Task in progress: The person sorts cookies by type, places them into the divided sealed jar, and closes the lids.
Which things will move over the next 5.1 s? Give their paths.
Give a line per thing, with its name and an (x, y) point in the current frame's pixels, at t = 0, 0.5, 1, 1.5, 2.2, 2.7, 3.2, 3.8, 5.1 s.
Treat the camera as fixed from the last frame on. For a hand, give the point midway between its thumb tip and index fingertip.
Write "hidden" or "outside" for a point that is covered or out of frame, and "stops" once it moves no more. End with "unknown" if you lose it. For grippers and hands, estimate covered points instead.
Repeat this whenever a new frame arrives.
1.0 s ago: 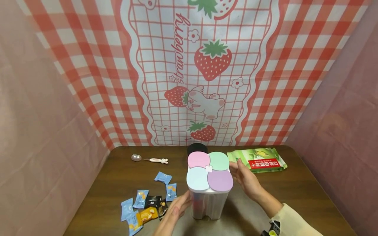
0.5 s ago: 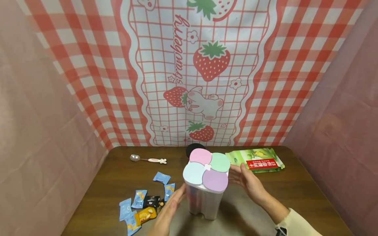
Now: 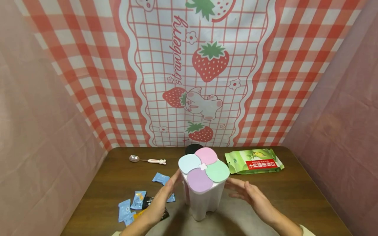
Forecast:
left hand: (177, 173) (179, 164) (178, 164) (184, 175) (188, 177) (187, 177) (186, 177) (187, 173) (191, 158)
right hand: (234, 179) (234, 188) (232, 179) (222, 164) (219, 166) stops

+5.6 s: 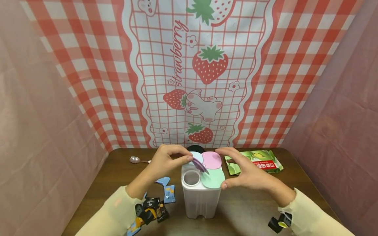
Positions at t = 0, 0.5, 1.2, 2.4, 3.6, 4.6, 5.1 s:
blue cookie packet: (138, 196) (138, 196) (138, 196) (138, 196) (138, 201) (140, 192) (155, 173)
left hand: (192, 158) (192, 157) (192, 157) (146, 186) (141, 197) (141, 185) (153, 169)
right hand: (217, 166) (212, 166) (206, 172) stops

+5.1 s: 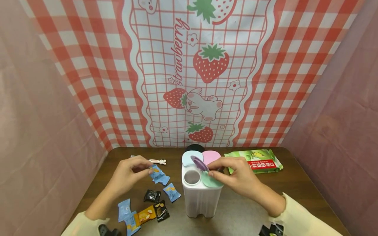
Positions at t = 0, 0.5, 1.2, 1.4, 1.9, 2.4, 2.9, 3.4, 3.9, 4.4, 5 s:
blue cookie packet: (156, 172) (175, 163) (191, 172) (191, 175) (193, 178) (196, 191) (199, 205) stops
left hand: (153, 169) (168, 160) (185, 168) (187, 170) (194, 176) (191, 180) (173, 174) (139, 185) (129, 196) (130, 202) (129, 202)

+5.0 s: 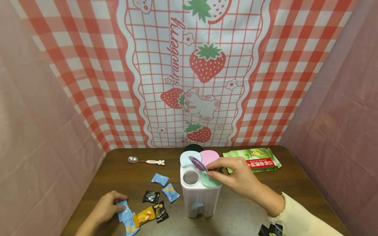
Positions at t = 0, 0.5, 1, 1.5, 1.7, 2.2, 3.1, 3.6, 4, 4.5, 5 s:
blue cookie packet: (124, 210) (123, 209) (126, 194) (144, 176) (154, 171) (177, 168) (190, 176) (193, 179) (193, 180) hidden hidden
left hand: (127, 203) (126, 202) (125, 188) (140, 171) (150, 166) (171, 162) (188, 169) (194, 179) (191, 179) (186, 173) (164, 166)

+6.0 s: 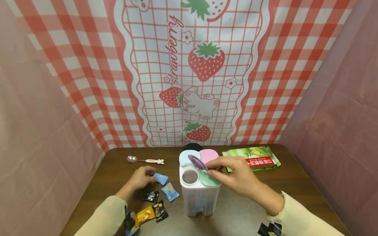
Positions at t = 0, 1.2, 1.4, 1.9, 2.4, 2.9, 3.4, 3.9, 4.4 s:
blue cookie packet: (160, 178) (160, 176) (159, 174) (156, 169) (166, 160) (181, 169) (190, 176) (190, 178) (192, 179)
left hand: (157, 175) (154, 174) (152, 173) (152, 163) (159, 154) (174, 161) (187, 171) (192, 175) (193, 178)

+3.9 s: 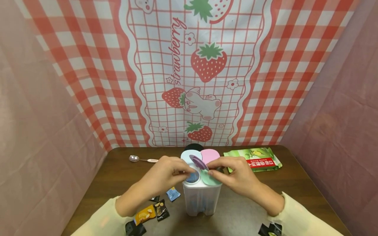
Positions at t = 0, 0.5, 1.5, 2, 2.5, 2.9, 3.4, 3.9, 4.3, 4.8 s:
blue cookie packet: (133, 223) (133, 223) (133, 223) (133, 223) (132, 222) (132, 222) (130, 220) (129, 206) (140, 185) (169, 172)
left hand: (193, 175) (194, 177) (147, 185) (137, 205) (138, 214) (137, 215) (134, 214) (130, 199) (137, 182) (163, 167)

